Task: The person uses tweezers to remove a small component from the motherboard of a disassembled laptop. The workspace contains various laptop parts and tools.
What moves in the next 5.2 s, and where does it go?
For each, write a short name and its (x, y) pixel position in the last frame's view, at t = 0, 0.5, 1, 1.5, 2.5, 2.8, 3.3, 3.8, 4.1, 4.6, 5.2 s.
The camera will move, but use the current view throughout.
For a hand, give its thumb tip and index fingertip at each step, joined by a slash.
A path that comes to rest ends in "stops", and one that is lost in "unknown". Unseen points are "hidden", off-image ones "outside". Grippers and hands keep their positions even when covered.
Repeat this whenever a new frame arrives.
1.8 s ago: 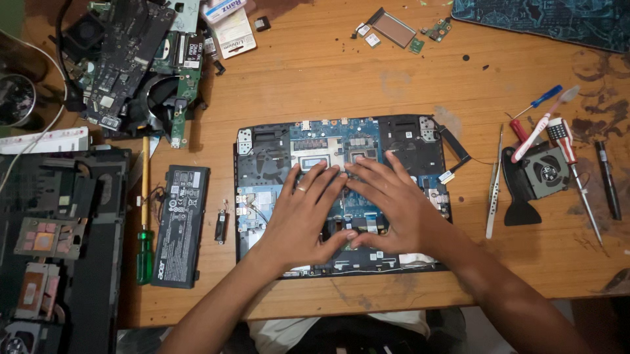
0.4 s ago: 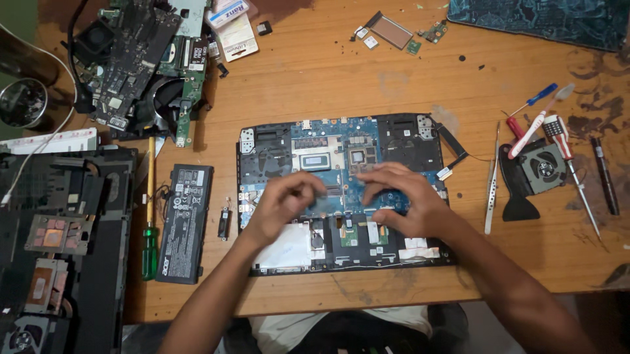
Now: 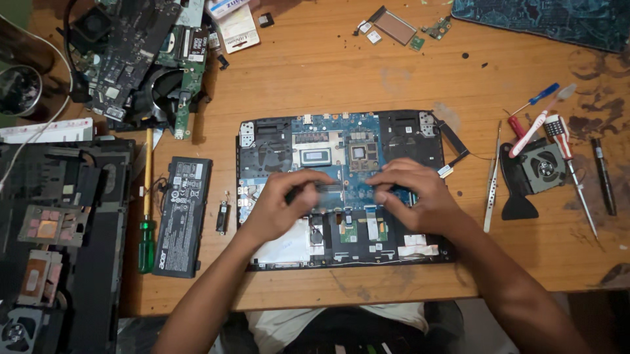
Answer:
left hand: (320, 193)/(330, 186) (348, 214)/(343, 206) (348, 215)/(342, 204) (350, 216)/(343, 205) (377, 241)/(364, 232) (379, 243)/(365, 236) (379, 249)/(367, 224) (380, 254)/(370, 222) stops
right hand: (378, 196)/(370, 183) (383, 233)/(378, 218) (380, 236)/(372, 217) (384, 227)/(380, 215) (383, 228)/(379, 217) (380, 227)/(379, 219) (379, 225)/(379, 217) (379, 225)/(382, 216) stops

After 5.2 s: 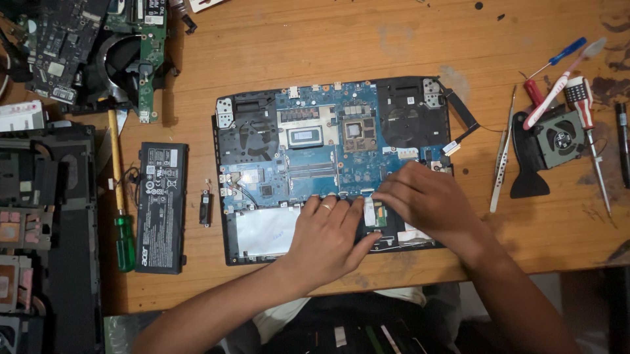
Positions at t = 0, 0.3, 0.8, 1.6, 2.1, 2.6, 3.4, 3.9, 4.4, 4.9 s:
metal tweezers: (499, 174) (499, 174) (499, 174) (499, 174) (499, 174) (499, 174) (499, 174) (499, 174) (515, 166) (546, 142)
left hand: (377, 237)/(360, 199) (380, 242)/(361, 198) (380, 244)/(360, 197) (381, 241)/(362, 198) (309, 172)/(305, 165) (339, 221)/(325, 204) (379, 308)/(364, 285) (381, 307)/(366, 287) (385, 302)/(377, 279) (384, 295)/(373, 270)
right hand: (376, 201)/(382, 192) (379, 204)/(382, 194) (378, 203)/(376, 192) (381, 210)/(372, 197) (374, 205)/(368, 196) (356, 220)/(356, 211) (353, 215)/(361, 211) (410, 176)/(427, 181) (512, 166)/(520, 171) (531, 139)/(548, 134)

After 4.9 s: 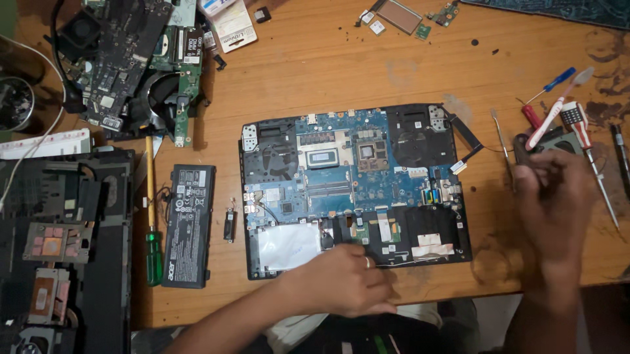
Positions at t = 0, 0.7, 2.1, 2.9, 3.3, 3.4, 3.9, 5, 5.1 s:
metal tweezers: (532, 167) (390, 214) (383, 228) (378, 226) stops
left hand: (392, 314)/(381, 290) (341, 287)/(328, 240) (378, 311)/(358, 296) (376, 322)/(358, 306) (376, 324)/(359, 305) (376, 324)/(358, 305) (378, 325)/(359, 306) (368, 284)/(355, 268) (361, 275)/(352, 255)
right hand: (519, 165)/(535, 160) (378, 227)/(386, 216) (378, 241)/(383, 228) (376, 236)/(380, 224) (379, 232)/(383, 222) stops

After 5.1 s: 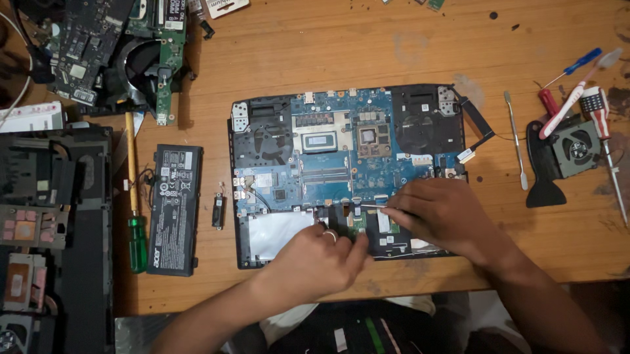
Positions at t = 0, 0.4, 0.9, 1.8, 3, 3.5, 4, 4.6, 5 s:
left hand: (365, 260)/(356, 238) (351, 242)/(348, 223) (357, 245)/(355, 214) (360, 245)/(355, 210) (364, 246)/(355, 211) (363, 248)/(356, 210) (363, 250)/(356, 211) (364, 250)/(356, 212) (349, 234)/(353, 207)

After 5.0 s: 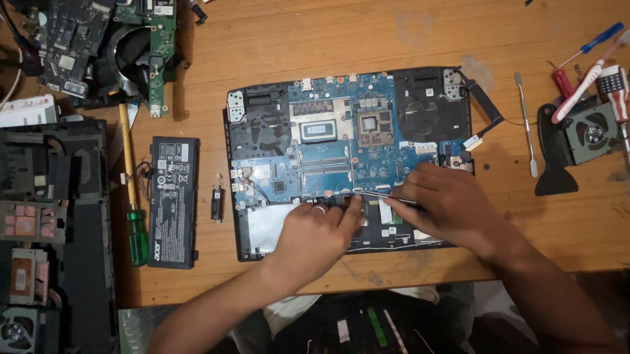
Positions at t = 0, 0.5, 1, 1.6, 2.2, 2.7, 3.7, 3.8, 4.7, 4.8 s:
left hand: (351, 225)/(355, 197) (357, 201)/(337, 209) (356, 198)/(337, 206) (355, 199)/(345, 185) (357, 199)/(344, 185) (356, 198)/(346, 185) (355, 201)/(352, 194) (355, 202)/(352, 196) (342, 225)/(351, 195) (333, 205)/(326, 204)

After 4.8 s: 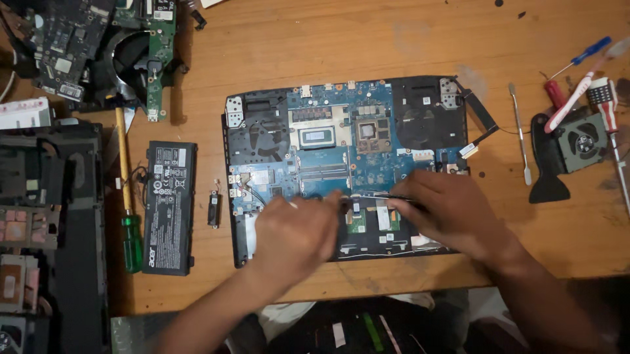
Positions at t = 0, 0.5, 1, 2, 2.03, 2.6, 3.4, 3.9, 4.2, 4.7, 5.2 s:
metal tweezers: (394, 199) (384, 211) (385, 215) (387, 212) (388, 212) (387, 213) (390, 209) (419, 203) (426, 198) (409, 217) (407, 227)
left hand: (334, 207)/(327, 206) (314, 199)/(312, 195) (330, 199)/(328, 197) (330, 231)/(343, 208) (330, 231)/(343, 208) (330, 227)/(341, 208) (342, 213)/(329, 220) (344, 213)/(320, 215) (344, 215)/(313, 216) stops
right hand: (391, 207)/(397, 195) (379, 219)/(385, 209) (376, 222)/(376, 213) (373, 219)/(380, 212) (373, 220)/(380, 212) (371, 220)/(378, 211) (390, 217)/(395, 212) (419, 200)/(403, 198) (392, 220)/(392, 209) (382, 219)/(390, 214) (374, 223)/(385, 218)

